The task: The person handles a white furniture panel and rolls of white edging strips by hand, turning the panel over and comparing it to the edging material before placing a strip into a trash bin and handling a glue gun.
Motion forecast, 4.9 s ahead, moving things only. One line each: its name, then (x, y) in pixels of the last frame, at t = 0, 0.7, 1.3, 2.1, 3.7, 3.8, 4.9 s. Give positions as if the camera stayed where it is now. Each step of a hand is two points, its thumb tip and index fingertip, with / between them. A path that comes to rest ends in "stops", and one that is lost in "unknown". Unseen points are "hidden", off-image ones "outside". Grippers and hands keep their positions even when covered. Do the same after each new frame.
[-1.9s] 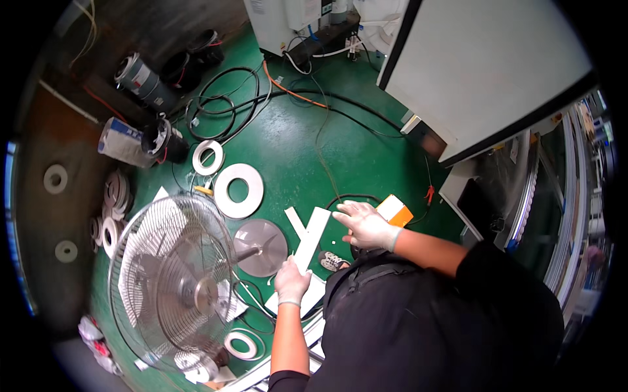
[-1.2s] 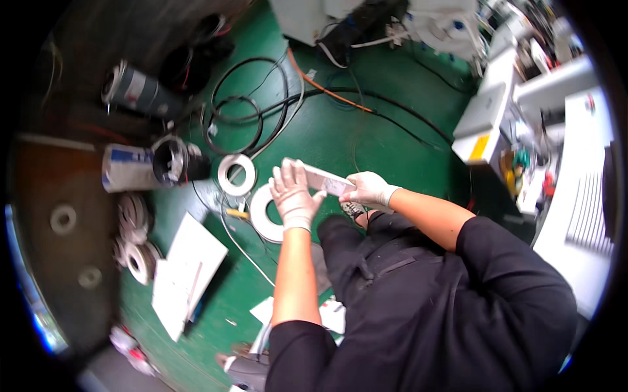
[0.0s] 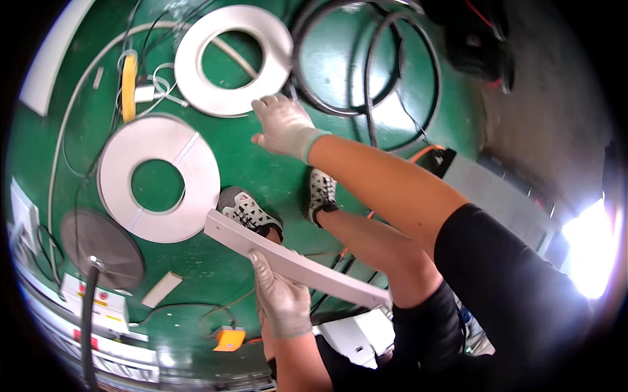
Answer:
white furniture panel: (289, 263) (267, 237) (301, 225) (222, 351) hidden hidden hidden
small white edging roll: (234, 61) (263, 133) (289, 163) (444, 203) hidden hidden hidden
left hand: (247, 260)/(269, 237) (258, 243)/(258, 220) (296, 220)/(294, 207) (157, 328)/(189, 315) unknown
right hand: (254, 138)/(259, 107) (295, 194)/(278, 144) (316, 218)/(300, 181) (470, 289)/(472, 239) unknown

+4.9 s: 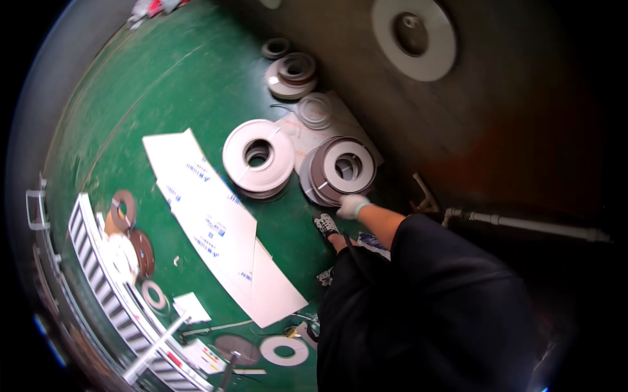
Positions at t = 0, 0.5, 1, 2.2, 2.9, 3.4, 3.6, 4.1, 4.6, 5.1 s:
white furniture panel: hidden (350, 335) (358, 368) outside outside outside outside outside stops
left hand: (315, 336)/(310, 331) (343, 332)/(346, 327) (347, 371)/(352, 363) outside outside outside outside outside stops
right hand: (340, 212)/(344, 209) (316, 241)/(312, 237) (275, 263)/(275, 256) outside outside outside outside outside outside outside

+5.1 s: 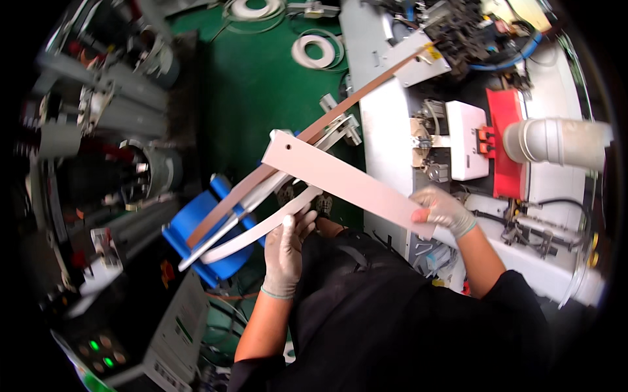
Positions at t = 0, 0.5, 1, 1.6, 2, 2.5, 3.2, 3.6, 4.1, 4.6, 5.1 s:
white furniture panel: (348, 182) (372, 255) (339, 308) (349, 271) (347, 272) (329, 324) hidden hidden outside outside outside
long white edging band: (263, 227) (288, 192) (288, 192) (288, 192) (288, 192) hidden hidden hidden hidden hidden hidden
left hand: (287, 217)/(299, 204) (330, 226)/(334, 227) (248, 259)/(254, 232) (256, 230)/(268, 220) (286, 245)/(289, 229) (379, 350)/(387, 345) outside outside outside outside outside
right hand: (410, 222)/(406, 216) (379, 282)/(384, 284) (338, 319)/(335, 317) (351, 291)/(351, 293) (350, 292)/(350, 296) (316, 337)/(311, 339) (264, 382)/(260, 379) outside outside outside outside

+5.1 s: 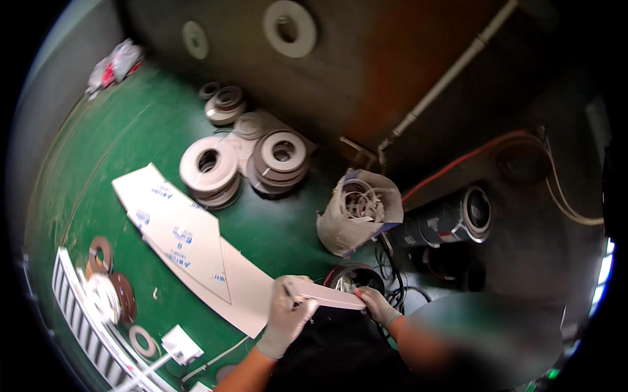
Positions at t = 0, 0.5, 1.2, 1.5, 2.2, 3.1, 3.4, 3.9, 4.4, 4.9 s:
white furniture panel: (327, 296) (287, 224) (318, 134) (357, 146) (326, 170) (332, 177) (339, 179) (341, 178) (327, 172) (329, 173)
long white edging offcut: hidden hidden (364, 204) (374, 187) (367, 217) hidden hidden hidden hidden hidden
long curled edging offcut: hidden hidden hidden hidden hidden (373, 235) (375, 236) (363, 243) (398, 218) (395, 220)
left hand: (314, 302)/(302, 282) (286, 218)/(282, 220) (327, 133)/(320, 141) (363, 144)/(358, 156) (336, 168)/(327, 180) (339, 171)/(334, 184) (346, 175)/(340, 186) (345, 177)/(343, 184) (330, 172)/(329, 176) (333, 175)/(330, 179)
right hand: (356, 294)/(351, 292) (335, 243)/(335, 238) (378, 207)/(376, 212) (395, 194)/(391, 196) (404, 225)/(395, 228) (348, 204)/(351, 208) (348, 195)/(344, 202) (354, 188)/(352, 194) (375, 183)/(383, 184) (343, 204)/(345, 205)

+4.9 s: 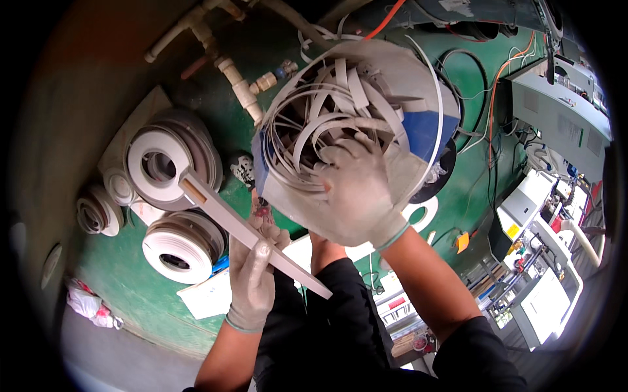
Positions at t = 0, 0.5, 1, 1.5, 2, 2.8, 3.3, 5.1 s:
white furniture panel: (252, 238) (246, 245) (321, 215) (362, 200) (251, 224) (252, 237) (258, 230) (271, 224)
short white edging offcut: hidden hidden (381, 164) (390, 166) (408, 136) hidden hidden hidden
white edging offcut: hidden hidden hidden hidden hidden (307, 139) (360, 155) hidden
left hand: (263, 240)/(261, 221) (261, 254)/(260, 227) (344, 241)/(344, 209) (376, 237)/(374, 204) (231, 233)/(264, 198) (238, 239)/(273, 216) (246, 234)/(279, 214) (263, 238)/(291, 208)
right hand: (323, 185)/(325, 173) (327, 176)/(329, 175) (381, 218)/(375, 215) (389, 229)/(377, 222) (390, 177)/(399, 166) (296, 168)/(306, 161) (346, 203)/(337, 203) (377, 87)/(375, 68)

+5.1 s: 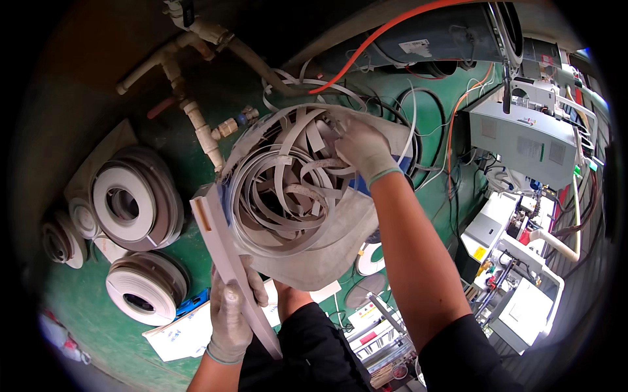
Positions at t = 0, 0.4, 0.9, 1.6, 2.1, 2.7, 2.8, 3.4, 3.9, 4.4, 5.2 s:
white furniture panel: (233, 274) (261, 267) (261, 268) (273, 253) (305, 220) (266, 223) (255, 226) (252, 224) (248, 229) (212, 225) (273, 227)
tangled white edging offcuts: (309, 162) (298, 164) (295, 179) (336, 194) (327, 188) (323, 188) (326, 192) (325, 195) (322, 189) (289, 153) (306, 162)
left hand: (226, 288)/(251, 259) (265, 287)/(272, 259) (270, 287)/(274, 259) (287, 283)/(289, 251) (307, 242)/(309, 220) (272, 247)/(281, 219) (256, 250)/(269, 222) (238, 232)/(272, 213) (234, 229)/(262, 217) (204, 249)/(231, 216) (282, 242)/(285, 228)
right hand: (334, 137)/(332, 117) (326, 153)/(339, 131) (307, 150)/(310, 139) (374, 216)/(371, 208) (353, 204)/(352, 205) (338, 218)/(332, 211) (339, 225)/(331, 217) (316, 250)/(308, 241) (308, 269)/(341, 216) (254, 206)/(261, 172) (330, 183)/(332, 180)

